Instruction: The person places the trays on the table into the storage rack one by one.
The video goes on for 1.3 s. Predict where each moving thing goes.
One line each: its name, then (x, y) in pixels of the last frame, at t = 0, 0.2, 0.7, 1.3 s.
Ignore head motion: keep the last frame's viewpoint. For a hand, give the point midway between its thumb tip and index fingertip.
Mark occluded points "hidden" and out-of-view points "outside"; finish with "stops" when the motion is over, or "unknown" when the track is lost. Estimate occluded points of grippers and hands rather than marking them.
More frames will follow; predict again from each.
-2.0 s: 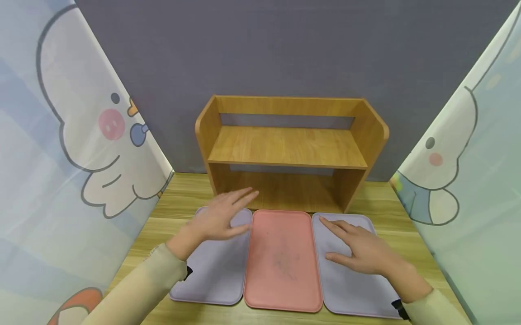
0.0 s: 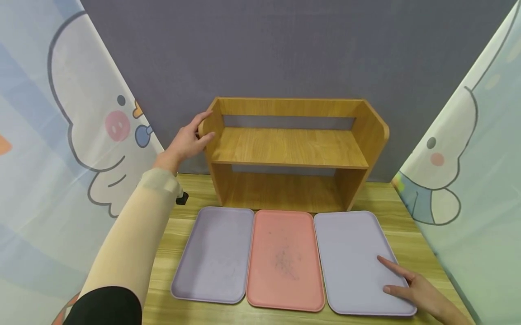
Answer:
light lavender tray: (359, 260) (359, 261) (362, 255) (349, 249)
right hand: (387, 279) (386, 276) (391, 273) (382, 266)

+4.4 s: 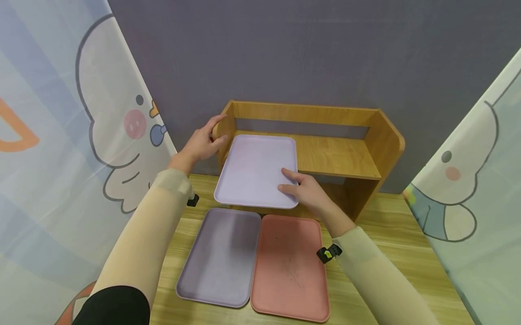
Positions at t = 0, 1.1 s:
light lavender tray: (260, 170) (258, 156)
right hand: (281, 178) (274, 163)

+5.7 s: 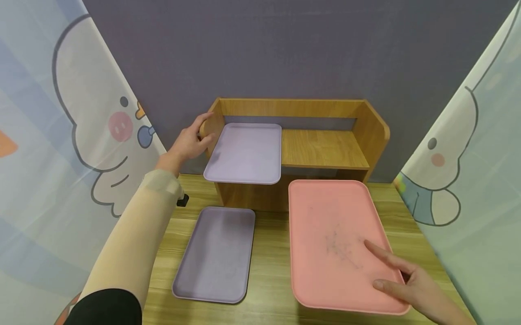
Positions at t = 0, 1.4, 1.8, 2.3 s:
pink tray with dark smudges: (339, 242) (335, 178) (332, 165) (329, 156)
right hand: (376, 265) (366, 194) (359, 180) (357, 169)

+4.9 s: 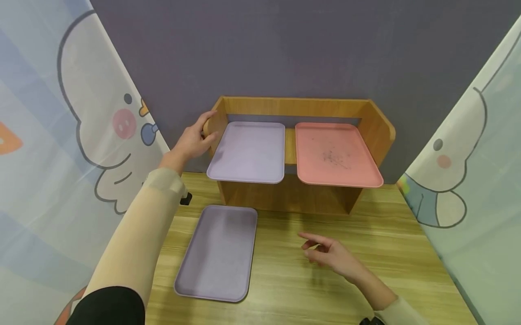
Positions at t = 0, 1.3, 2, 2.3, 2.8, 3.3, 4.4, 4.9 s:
darker purple tray: (221, 251) (222, 251) (231, 249) (242, 248) (270, 245) (289, 239) (292, 220) (292, 212)
right hand: (302, 248) (241, 272) (246, 270) (259, 270) (288, 269) (306, 262) (310, 243) (311, 232)

